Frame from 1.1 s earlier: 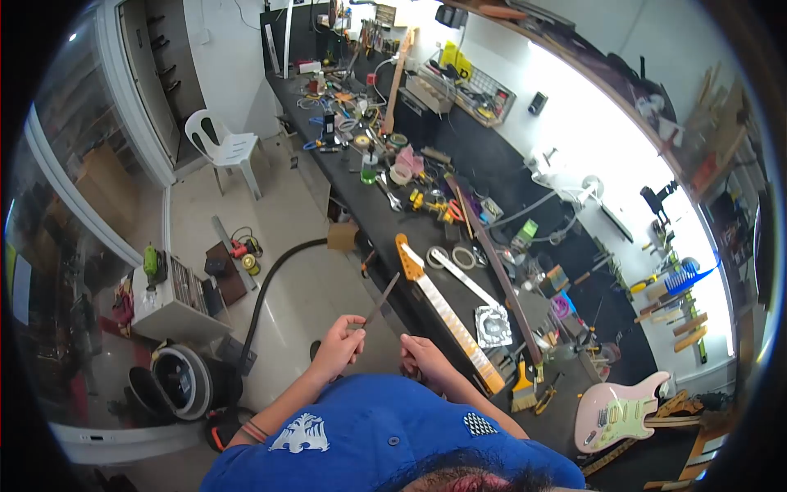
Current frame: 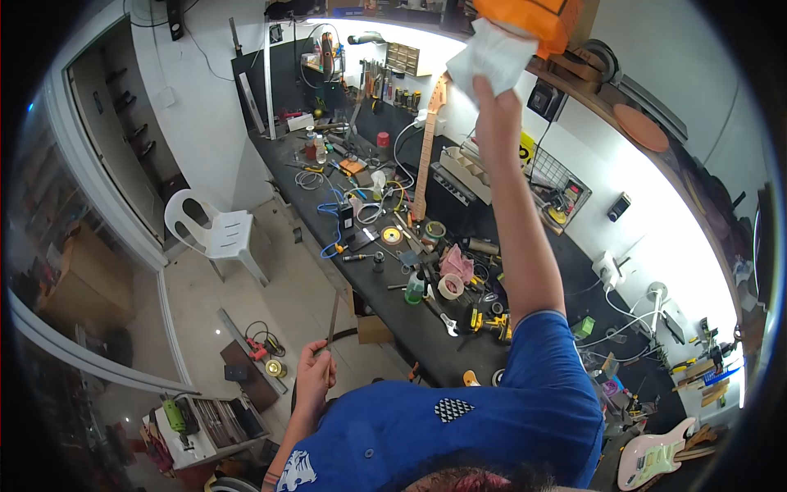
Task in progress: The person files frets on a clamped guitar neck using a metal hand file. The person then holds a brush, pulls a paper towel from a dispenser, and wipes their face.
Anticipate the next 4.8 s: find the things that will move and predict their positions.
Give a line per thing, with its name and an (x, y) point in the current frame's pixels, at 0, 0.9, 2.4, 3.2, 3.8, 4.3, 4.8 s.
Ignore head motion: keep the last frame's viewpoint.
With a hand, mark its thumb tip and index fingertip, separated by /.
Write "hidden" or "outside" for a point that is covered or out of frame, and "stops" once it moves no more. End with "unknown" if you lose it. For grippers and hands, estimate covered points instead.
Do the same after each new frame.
metal hand file: (333, 322) (357, 288) (335, 283) (337, 288) (328, 287) stops
white paper towel: (489, 61) (364, 315) (305, 258) (216, 287) (188, 342) (280, 297) hidden
left hand: (328, 352)/(328, 345) (335, 308)/(340, 303) (320, 305)/(325, 301) (320, 311)/(325, 307) (313, 308)/(319, 304) stops
right hand: (484, 76)/(476, 76) (316, 286)/(280, 264) (283, 271)/(288, 264) (226, 246)/(221, 216) (240, 269)/(232, 243) (245, 279)/(239, 261) (214, 254)/(210, 238)

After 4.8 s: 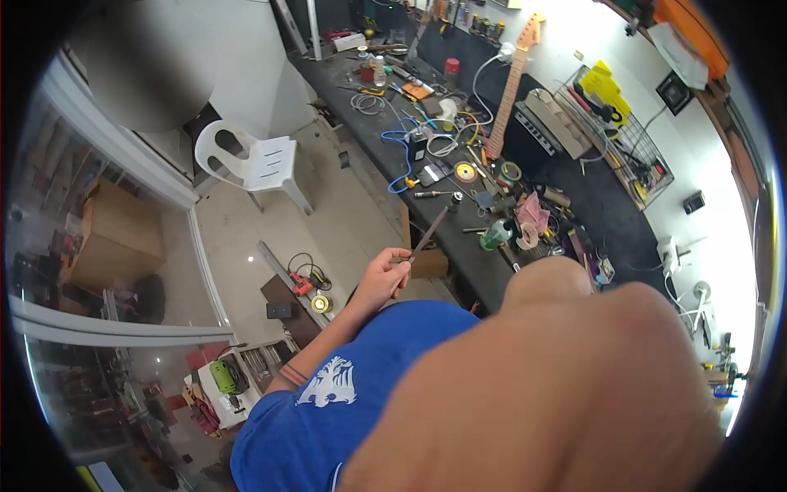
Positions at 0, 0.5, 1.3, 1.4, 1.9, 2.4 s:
metal hand file: (425, 236) (427, 238) (422, 265) (421, 276) (381, 373) (351, 480)
white paper towel: hidden hidden (627, 421) (638, 391) (370, 469) outside
left hand: (409, 264)/(411, 257) (410, 265)/(413, 257) (419, 296)/(416, 287) (419, 307)/(416, 299) (388, 391)/(385, 382) (360, 491)/(356, 483)
right hand: (478, 335)/(439, 289) (602, 465)/(570, 461) (654, 436)/(628, 447) (669, 404)/(645, 415) (365, 465)/(356, 466) outside

